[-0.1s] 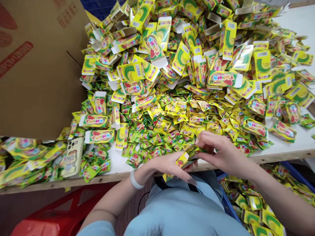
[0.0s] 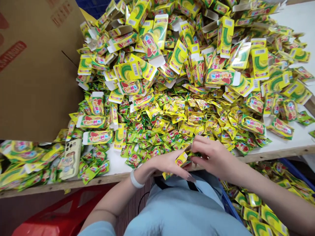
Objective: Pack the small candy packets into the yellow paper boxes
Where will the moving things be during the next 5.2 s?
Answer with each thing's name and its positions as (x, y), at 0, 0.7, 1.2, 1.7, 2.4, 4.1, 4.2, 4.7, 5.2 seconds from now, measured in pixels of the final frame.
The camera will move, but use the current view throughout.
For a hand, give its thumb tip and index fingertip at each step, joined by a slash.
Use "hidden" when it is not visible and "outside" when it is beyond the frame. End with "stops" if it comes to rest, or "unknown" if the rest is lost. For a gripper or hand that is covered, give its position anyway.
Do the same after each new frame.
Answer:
yellow candy box: (98, 137) (98, 137) (98, 137) (98, 137) (98, 137) (104, 128) (101, 126) (159, 131) (181, 146)
bunch of candy packets: hidden hidden (190, 150) (209, 140) (183, 146) (204, 133) (204, 134) (202, 127) (188, 141)
left hand: (193, 185)/(185, 169) (198, 182)/(197, 144) (177, 138)/(179, 134) (183, 146)/(178, 140) (180, 139)/(181, 144) (111, 130)/(93, 127) (107, 129)/(87, 126) (172, 139)/(170, 125) (195, 158)/(190, 133)

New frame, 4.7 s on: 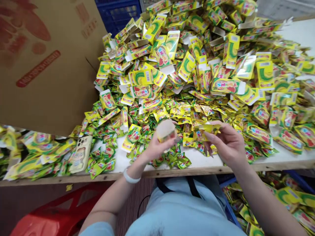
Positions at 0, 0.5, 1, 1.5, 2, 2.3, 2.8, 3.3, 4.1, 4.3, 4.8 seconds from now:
yellow candy box: (166, 131) (186, 147) (193, 157) (196, 163) hidden hidden hidden hidden hidden hidden hidden
yellow candy box: (132, 138) (132, 138) (132, 138) (132, 138) (132, 138) (132, 138) (132, 138) (132, 138) (166, 139) (177, 130) (188, 141)
bunch of candy packets: (207, 130) (193, 142) hidden hidden hidden hidden hidden hidden hidden hidden hidden
bunch of candy packets: hidden hidden hidden hidden hidden (192, 139) (184, 147) (193, 147) (187, 143) (190, 138) (212, 128)
left hand: (178, 140)/(176, 126) (199, 159)/(195, 135) (200, 177)/(203, 148) (208, 185)/(205, 148) (164, 148)/(164, 142) (177, 146)/(175, 136) (181, 145)/(188, 138) (166, 148)/(165, 134) (162, 146)/(158, 119) (172, 133)/(167, 109) (202, 154)/(199, 135)
right hand: (205, 135)/(205, 130) (197, 150)/(189, 151) (204, 158)/(202, 163) (202, 170)/(197, 172) (262, 182)/(257, 169) (196, 146)/(192, 142) (189, 150)/(190, 155) (197, 150)/(194, 149) (189, 148)/(185, 148) (187, 143)/(184, 141) (211, 132)/(212, 128)

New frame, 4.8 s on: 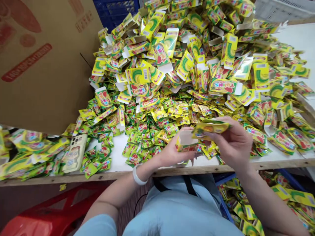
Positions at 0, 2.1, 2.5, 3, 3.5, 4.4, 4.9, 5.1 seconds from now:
yellow candy box: (225, 87) (225, 87) (225, 87) (225, 87) (225, 87) (213, 112) (214, 132) (205, 139)
bunch of candy packets: hidden hidden (184, 143) (191, 141) (166, 138) (214, 139) (250, 131) (215, 136)
left hand: (199, 154)/(197, 135) (163, 136)/(165, 131) (173, 135)/(171, 132) (165, 134)/(163, 121) (153, 129)/(154, 122) (201, 112)/(219, 108) (215, 146)/(210, 129) (214, 157)/(208, 132)
right hand: (209, 133)/(210, 128) (226, 115)/(223, 123) (190, 139)/(189, 142) (195, 139)/(196, 141) (167, 133)/(171, 138) (217, 147)/(209, 141) (237, 134)/(242, 129) (211, 138)/(207, 134)

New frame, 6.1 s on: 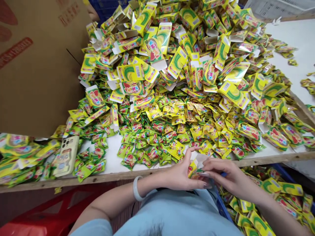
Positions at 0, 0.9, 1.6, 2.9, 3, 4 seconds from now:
yellow candy box: hidden hidden hidden (182, 148) (181, 155) (293, 103)
bunch of candy packets: hidden (188, 151) (204, 137) (206, 142) (195, 147) hidden
left hand: (208, 188)/(203, 148) (170, 135)/(172, 139) (177, 113)/(179, 109) (198, 171)/(189, 159) (198, 174)/(192, 161) (175, 144)/(169, 134)
right hand: (208, 171)/(205, 178) (192, 149)/(196, 147) (200, 142)/(197, 137) (207, 146)/(205, 140) (199, 149)/(190, 149) (278, 120)/(297, 110)

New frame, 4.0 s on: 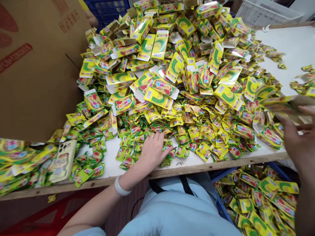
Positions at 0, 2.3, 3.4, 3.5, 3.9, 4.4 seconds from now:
yellow candy box: (164, 87) (182, 139) (275, 105) (281, 103) hidden hidden
left hand: (174, 146)/(167, 137) (196, 155)/(189, 152) (184, 146)/(186, 138) (180, 141)/(179, 134) (182, 142)/(175, 134) (174, 144)/(174, 139)
right hand: (269, 121)/(284, 111) (200, 133)/(197, 130) unknown

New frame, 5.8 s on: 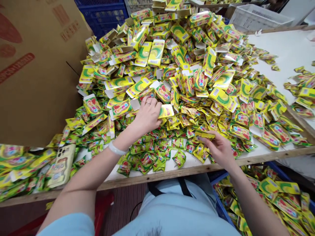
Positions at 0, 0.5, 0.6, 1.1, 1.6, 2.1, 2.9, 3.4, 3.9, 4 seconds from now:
yellow candy box: (163, 111) (176, 151) (178, 152) (183, 166) (185, 169) hidden hidden hidden hidden hidden
bunch of candy packets: (205, 136) (188, 143) (188, 148) hidden hidden hidden hidden hidden hidden hidden
bunch of candy packets: hidden hidden hidden hidden hidden hidden (205, 140) (187, 147) (197, 146) (203, 142)
left hand: (161, 119)/(164, 109) (193, 168)/(189, 156) (192, 168)/(192, 153) (194, 186)/(193, 162) (199, 189)/(196, 174) (182, 149)/(185, 139) (180, 159)/(184, 149) (184, 143)/(185, 147) (189, 142)/(196, 124) (183, 130)/(193, 111)
right hand: (202, 139)/(202, 135) (188, 146)/(183, 144) (188, 150)/(181, 151) (197, 164)/(193, 170) (198, 172)/(192, 174) (239, 134)/(244, 123) (210, 143)/(210, 143) (191, 149)/(191, 152) (197, 147)/(194, 142) (201, 145)/(198, 141)

